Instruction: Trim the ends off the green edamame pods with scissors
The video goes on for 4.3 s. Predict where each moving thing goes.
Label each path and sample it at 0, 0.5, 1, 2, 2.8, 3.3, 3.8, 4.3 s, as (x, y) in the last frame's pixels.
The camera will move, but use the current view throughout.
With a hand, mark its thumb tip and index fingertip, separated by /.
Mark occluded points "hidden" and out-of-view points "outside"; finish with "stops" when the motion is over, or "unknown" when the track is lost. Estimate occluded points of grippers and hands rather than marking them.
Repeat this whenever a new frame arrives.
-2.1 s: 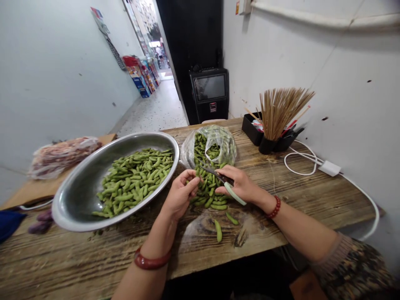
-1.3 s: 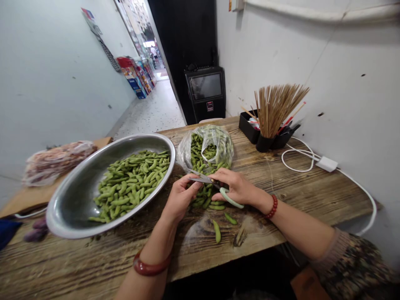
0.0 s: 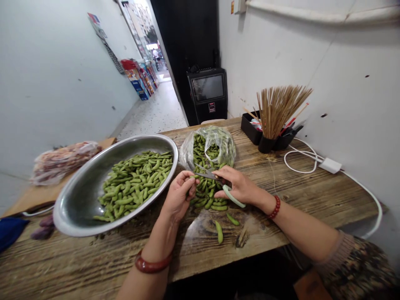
left hand: (197, 179)/(193, 177) (201, 181)/(197, 179) (193, 176)/(192, 177) (200, 180)/(199, 181) (205, 182)/(203, 183) (208, 184)/(206, 185) (207, 185)/(204, 187) (200, 180)/(196, 178)

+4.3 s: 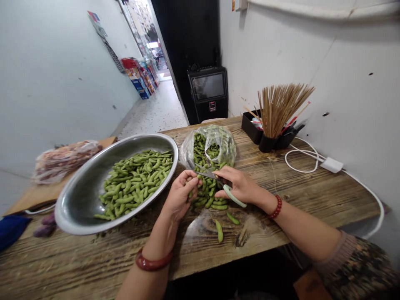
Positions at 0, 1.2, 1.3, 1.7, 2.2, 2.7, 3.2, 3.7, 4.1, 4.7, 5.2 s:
handful of green edamame pods: (193, 183) (188, 186) (188, 186) (196, 184) (205, 189) (197, 181) (197, 184) (196, 185) (195, 185) (191, 180) (193, 182)
left hand: (200, 179)/(197, 177) (194, 174)/(195, 178) (192, 172)/(192, 181) (207, 183)/(209, 181) (212, 190)/(214, 189) (205, 181)/(204, 179) (209, 185)/(207, 183) (209, 186)/(203, 183) (208, 185)/(201, 183) (194, 172)/(192, 181) (197, 174)/(195, 176)
right hand: (216, 197)/(211, 176) (217, 188)/(216, 173) (218, 185)/(217, 171) (217, 187)/(216, 173) (217, 189)/(214, 175) (217, 194)/(213, 176) (218, 199)/(210, 179) (217, 197)/(211, 181) stops

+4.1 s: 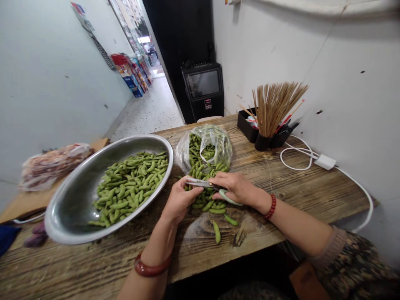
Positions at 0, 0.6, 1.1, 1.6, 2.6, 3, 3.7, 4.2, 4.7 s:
scissors with pale green handles: (216, 188) (218, 184) (217, 183) (215, 187) (217, 188) (223, 174) (222, 182) (229, 178) (230, 181)
handful of green edamame pods: (191, 187) (187, 183) (189, 185) (189, 189) (192, 190) (188, 191) (202, 200) (201, 195) (194, 189)
left hand: (205, 188)/(198, 185) (190, 174)/(188, 184) (193, 177)/(191, 178) (194, 176)/(193, 181) (198, 179)/(197, 183) (193, 176)/(194, 185) (214, 204)/(219, 197) (211, 196)/(213, 190) (205, 189)/(203, 190)
right hand: (214, 198)/(208, 184) (213, 196)/(209, 179) (213, 196)/(208, 179) (211, 201)/(204, 178) (214, 198)/(206, 182) (216, 183)/(215, 167) (215, 193)/(210, 177) (224, 187)/(220, 173) (225, 189)/(221, 172)

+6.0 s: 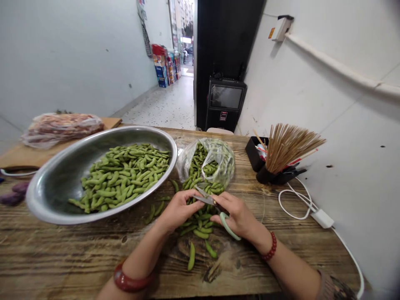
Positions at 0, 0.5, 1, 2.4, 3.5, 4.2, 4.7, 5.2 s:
scissors with pale green handles: (219, 209) (222, 205) (217, 211) (226, 201) (220, 207) (217, 210) (217, 211) (219, 206)
handful of green edamame pods: (194, 199) (189, 197) (189, 198) (199, 210) (189, 198) (193, 202) (191, 201) (188, 196)
left hand: (207, 203)/(208, 204) (200, 200)/(197, 199) (201, 199)/(198, 195) (208, 214)/(209, 215) (200, 199)/(197, 197) (207, 204)/(206, 204) (205, 205)/(204, 204) (197, 193)/(193, 193)
right hand: (213, 220)/(209, 200) (214, 215)/(212, 196) (208, 222)/(208, 194) (218, 208)/(218, 190) (213, 217)/(211, 197) (210, 223)/(207, 200) (211, 221)/(207, 201) (210, 221)/(211, 193)

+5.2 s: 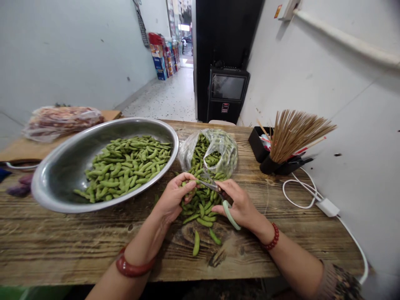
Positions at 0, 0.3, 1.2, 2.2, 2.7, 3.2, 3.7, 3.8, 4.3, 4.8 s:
scissors with pale green handles: (221, 195) (219, 197) (225, 192) (223, 194) (217, 200) (217, 201) (218, 203) (218, 202) (219, 201) (221, 197)
left hand: (198, 183)/(195, 183) (202, 186)/(199, 186) (193, 180)/(190, 188) (197, 184)/(195, 182) (206, 191)/(204, 191) (206, 194)/(202, 194) (205, 197)/(201, 196) (204, 198)/(200, 197) (204, 194)/(198, 193) (198, 184)/(195, 182)
right hand: (213, 210)/(214, 183) (211, 213)/(211, 185) (217, 202)/(218, 182) (215, 206)/(215, 183) (211, 214)/(209, 190) (212, 213)/(208, 194) (214, 213)/(208, 195) (214, 214)/(209, 197) (214, 212)/(209, 194) (213, 211)/(212, 187)

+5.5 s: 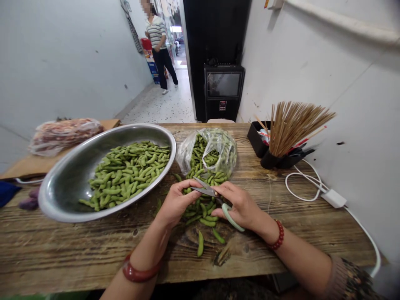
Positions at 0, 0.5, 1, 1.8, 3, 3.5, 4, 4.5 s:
scissors with pale green handles: (220, 199) (219, 200) (218, 199) (227, 190) (225, 194) (225, 193) (225, 195) (225, 191)
large steel bowl of edamame: (109, 172) (109, 172) (109, 172) (109, 172) (118, 168) (115, 159) stops
right hand: (214, 215)/(209, 189) (214, 213)/(209, 192) (214, 210)/(209, 192) (219, 200)/(219, 184) (218, 204)/(218, 188) (219, 205)/(218, 188) (219, 205)/(217, 190) (219, 202)/(218, 186)

